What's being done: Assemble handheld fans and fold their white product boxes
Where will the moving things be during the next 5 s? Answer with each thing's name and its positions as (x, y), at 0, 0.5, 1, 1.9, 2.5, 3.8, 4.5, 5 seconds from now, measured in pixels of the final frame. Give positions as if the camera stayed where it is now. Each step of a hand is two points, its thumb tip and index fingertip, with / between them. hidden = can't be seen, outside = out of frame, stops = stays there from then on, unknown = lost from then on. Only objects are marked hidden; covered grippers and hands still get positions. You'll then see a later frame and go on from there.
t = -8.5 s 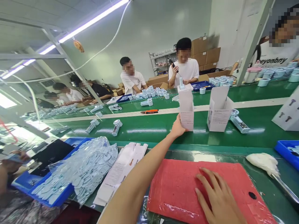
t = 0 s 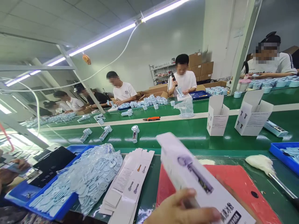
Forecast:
white product box: (201, 184) (199, 131) (191, 114) (210, 116) stops
light blue handheld fan: (135, 133) (135, 133) (135, 133) (138, 133) (187, 166) (218, 190) (219, 193) (228, 220)
light blue fan handle cover: hidden hidden hidden hidden outside (223, 184) (224, 187) (234, 220)
left hand: (201, 212)/outside (203, 150)/(188, 134) (187, 122)/(184, 117) (143, 128)/(144, 132) (185, 162)/(199, 158) (212, 195)/(211, 176) (212, 195)/(211, 177) (230, 221)/(224, 197)

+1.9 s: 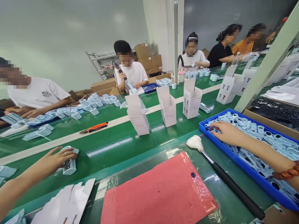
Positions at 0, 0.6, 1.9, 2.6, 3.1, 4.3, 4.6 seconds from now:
light blue handheld fan: (70, 161) (141, 178) (170, 194) (172, 196) (181, 219) stops
light blue fan handle cover: hidden (219, 127) (169, 194) (172, 194) outside outside (181, 223)
left hand: (69, 154)/(76, 158) (131, 184)/(146, 171) (164, 207)/(160, 185) (164, 206)/(160, 188) outside/(173, 204) outside/(174, 204) outside/(175, 205)
right hand: (212, 131)/(210, 130) (212, 128)/(217, 128) (170, 194)/(168, 194) (169, 198)/(173, 203) outside/(180, 201) outside/(185, 212) outside/(185, 212)

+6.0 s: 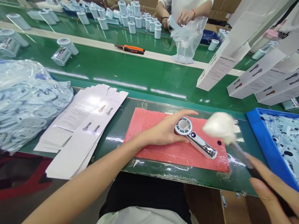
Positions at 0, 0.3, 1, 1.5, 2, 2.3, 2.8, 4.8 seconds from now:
light blue handheld fan: (194, 137) (195, 137) (194, 139) (191, 147) (192, 148) (191, 148) (189, 145) (212, 79)
mallet with white wrapped head: hidden hidden (241, 153) (246, 142) stops
light blue fan handle cover: (203, 144) (203, 147) (204, 146) (201, 154) (201, 154) (200, 154) (200, 152) (214, 82)
left hand: (191, 142)/(199, 115) (190, 141)/(199, 115) (187, 140)/(195, 125) (175, 142)/(187, 143) (176, 143)/(187, 143) (176, 143)/(186, 143) (179, 141)/(185, 125) (87, 62)/(76, 58)

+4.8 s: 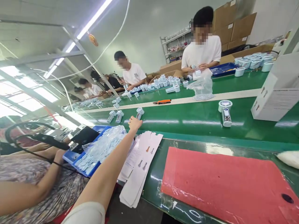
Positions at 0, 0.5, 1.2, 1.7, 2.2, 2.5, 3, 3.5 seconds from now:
light blue handheld fan: (139, 114) (139, 113) (209, 178) (220, 189) (223, 190) (223, 191) (244, 223) (236, 219)
light blue fan handle cover: hidden hidden (292, 203) (232, 191) (230, 188) (233, 190) outside outside
left hand: (141, 117)/(136, 117) (139, 107)/(136, 109) (234, 187)/(245, 171) (217, 198)/(213, 173) (220, 202)/(213, 173) (219, 201)/(213, 174) outside/(237, 219) (235, 222)/(232, 199)

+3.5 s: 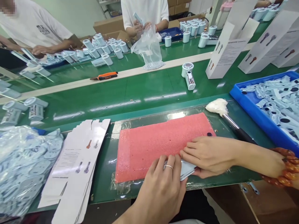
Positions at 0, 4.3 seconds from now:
light blue handheld fan: (183, 169) (178, 155)
mallet with white wrapped head: (235, 128) (245, 138)
light blue fan handle cover: (188, 175) (185, 159)
left hand: (182, 175)/(180, 157) (153, 150)/(161, 153)
right hand: (188, 173)/(186, 159) (254, 151)/(249, 134)

